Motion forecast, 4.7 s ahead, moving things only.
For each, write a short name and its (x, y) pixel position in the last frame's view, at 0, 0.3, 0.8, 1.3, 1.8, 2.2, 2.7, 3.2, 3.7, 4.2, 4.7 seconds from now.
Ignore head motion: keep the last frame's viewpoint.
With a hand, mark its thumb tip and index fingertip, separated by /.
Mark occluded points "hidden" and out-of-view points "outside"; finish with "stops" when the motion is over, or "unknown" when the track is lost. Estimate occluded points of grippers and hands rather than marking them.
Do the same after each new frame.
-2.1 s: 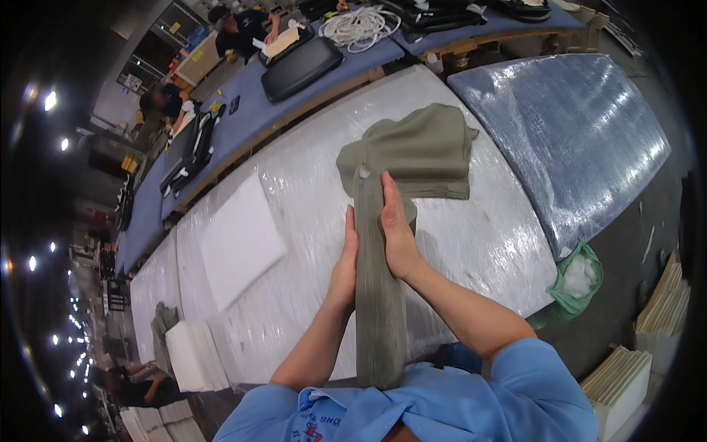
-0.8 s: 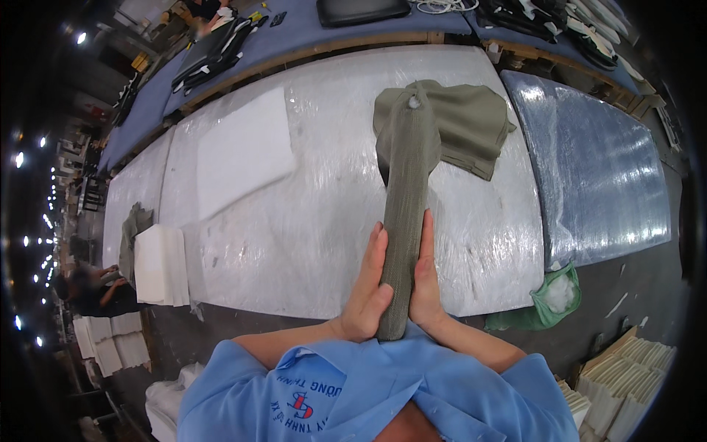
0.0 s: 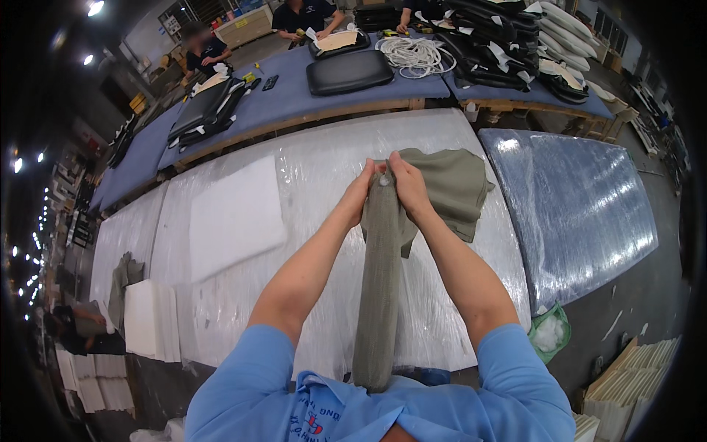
olive green fabric-covered cushion: (381, 271) (383, 268) (385, 268) (392, 275) (391, 274) (393, 268) (393, 262) (395, 268) (400, 269) (406, 277) (414, 300)
left hand: (369, 157)/(389, 165) (372, 172)/(379, 175) (404, 196)/(405, 185) (408, 196)/(410, 186) (375, 168)/(380, 175) (390, 157)/(394, 169) (384, 155)/(395, 172) (413, 186)/(407, 189) (419, 174)/(415, 186) (418, 180)/(410, 168) (358, 297)/(346, 298)
right hand: (392, 154)/(384, 161) (403, 151)/(401, 172) (392, 148)/(403, 170) (400, 151)/(408, 166) (396, 169)/(393, 178) (400, 171)/(402, 186) (410, 165)/(411, 168) (405, 143)/(412, 163) (412, 147)/(421, 169) (414, 279)/(441, 242) (438, 325)/(455, 303)

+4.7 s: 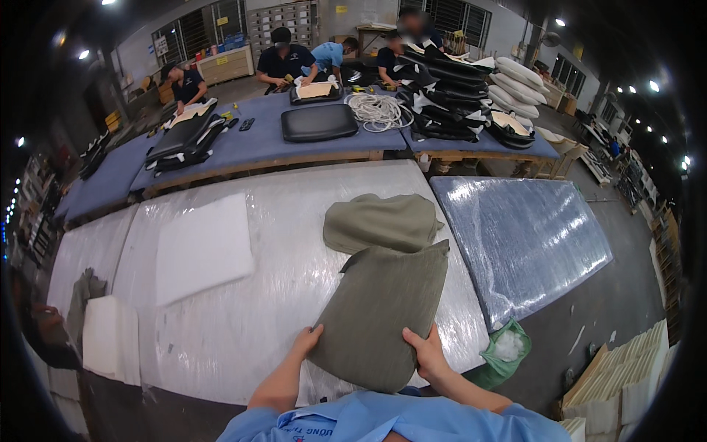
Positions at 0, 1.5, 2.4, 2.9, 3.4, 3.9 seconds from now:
olive green fabric-covered cushion: (379, 318) (377, 393) (378, 386) (382, 378) (380, 377) (371, 382)
left hand: (326, 320)/(313, 325) (333, 372)/(307, 364) (338, 342)/(328, 346) (333, 331)/(331, 340) (330, 330)/(327, 338) (309, 343)/(305, 351)
right hand: (404, 331)/(417, 315) (379, 325)/(377, 317) (369, 316)/(373, 321) (371, 311)/(374, 317) (365, 315)/(368, 320) (378, 310)/(381, 312)

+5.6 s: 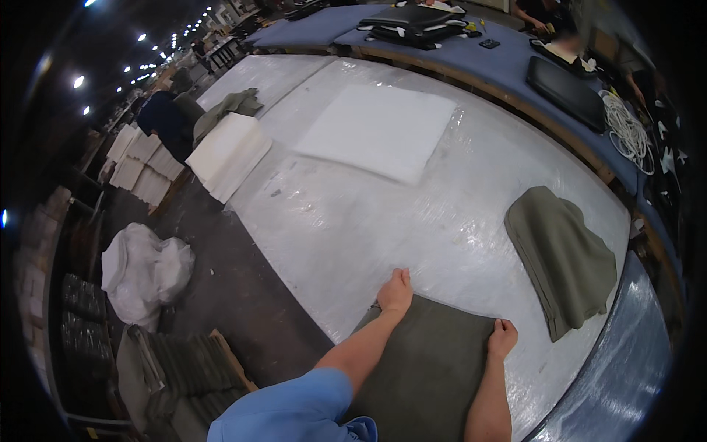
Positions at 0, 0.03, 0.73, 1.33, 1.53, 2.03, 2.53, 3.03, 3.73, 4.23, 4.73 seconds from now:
olive green fabric-covered cushion: (425, 376) (426, 377) (430, 378) (414, 388) (414, 390) (408, 383) (409, 381) (419, 375) (405, 413) (428, 387) (439, 377)
left hand: (406, 270)/(402, 275) (407, 269)/(402, 274) (411, 272)/(407, 273) (406, 269)/(402, 268) (413, 275)/(408, 270) (408, 273)/(404, 269) (394, 254)/(395, 250) (345, 366)/(341, 355) (330, 388)/(339, 369) (367, 347)/(375, 349) (384, 331)/(389, 339)
right hand: (499, 319)/(499, 321) (500, 319)/(499, 321) (503, 323)/(502, 325) (496, 321)/(496, 322) (490, 330)/(498, 321) (439, 349)/(457, 330) (482, 331)/(496, 316) (452, 432)/(458, 425) (497, 438)/(506, 423) (541, 392)/(533, 388) (565, 368)/(552, 366)

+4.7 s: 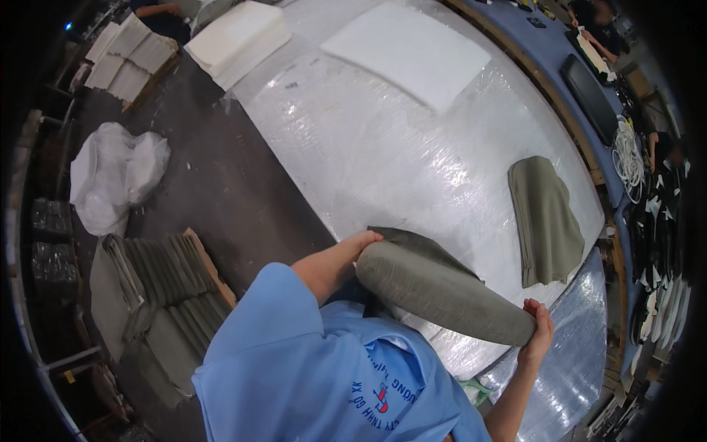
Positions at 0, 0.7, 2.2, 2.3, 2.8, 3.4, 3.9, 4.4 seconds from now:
olive green fabric-covered cushion: (440, 287) (467, 291) (409, 242) (408, 241) (411, 230) (415, 219) (421, 211) (427, 207)
left hand: (387, 237)/(391, 245) (384, 251)/(403, 249) (400, 116)/(404, 113) (401, 121)/(405, 117) (472, 135)/(473, 133) (484, 132)/(488, 133) (480, 99)/(479, 95) (476, 90)/(482, 93)
right hand: (543, 304)/(532, 300) (552, 301)/(534, 290) (402, 315)/(426, 290) (398, 315)/(423, 289) (430, 237)/(453, 208) (527, 123)/(521, 112) (505, 114)/(490, 94) (495, 136)/(487, 107)

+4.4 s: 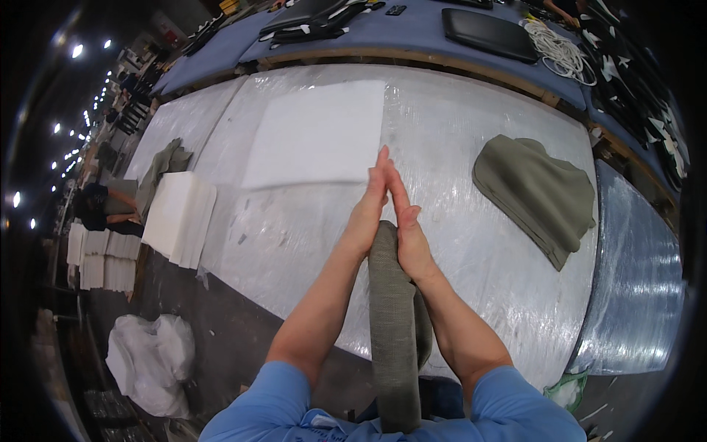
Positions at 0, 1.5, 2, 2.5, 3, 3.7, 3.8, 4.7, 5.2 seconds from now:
olive green fabric-covered cushion: (395, 320) (404, 319) (411, 313) (416, 310) (413, 311) (395, 322) (394, 322) (394, 325) (440, 347)
left hand: (365, 167)/(382, 150) (391, 212)/(411, 216) (403, 213)/(407, 204) (393, 213)/(404, 225) (379, 224)/(387, 228) (374, 188)/(402, 216) (369, 192)/(396, 218) (400, 392)/(360, 330) (392, 394)/(401, 351)
right hand: (413, 206)/(393, 166) (388, 215)/(380, 227) (406, 182)/(388, 219) (417, 183)/(398, 220) (413, 189)/(396, 221) (381, 213)/(375, 214) (383, 216)/(375, 219) (387, 213)/(385, 226) (524, 283)/(503, 282)

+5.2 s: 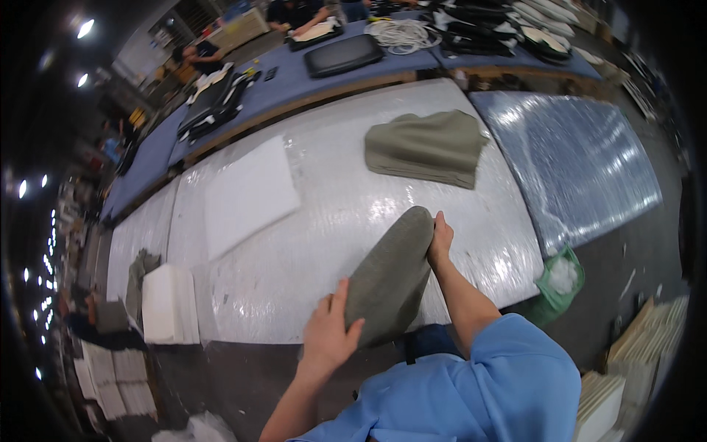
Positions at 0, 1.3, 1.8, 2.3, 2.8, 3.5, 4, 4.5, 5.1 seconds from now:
olive green fabric-covered cushion: (389, 282) (432, 314) (423, 308) (428, 296) (406, 336) (398, 331) (397, 329) (400, 327) (440, 292)
left hand: (362, 324)/(342, 281) (456, 306)/(454, 270) (467, 294)/(469, 253) (457, 294)/(451, 272) (469, 290)/(459, 253) (459, 293)/(449, 281) (462, 293)/(450, 271) (453, 299)/(434, 277) (462, 306)/(439, 281)

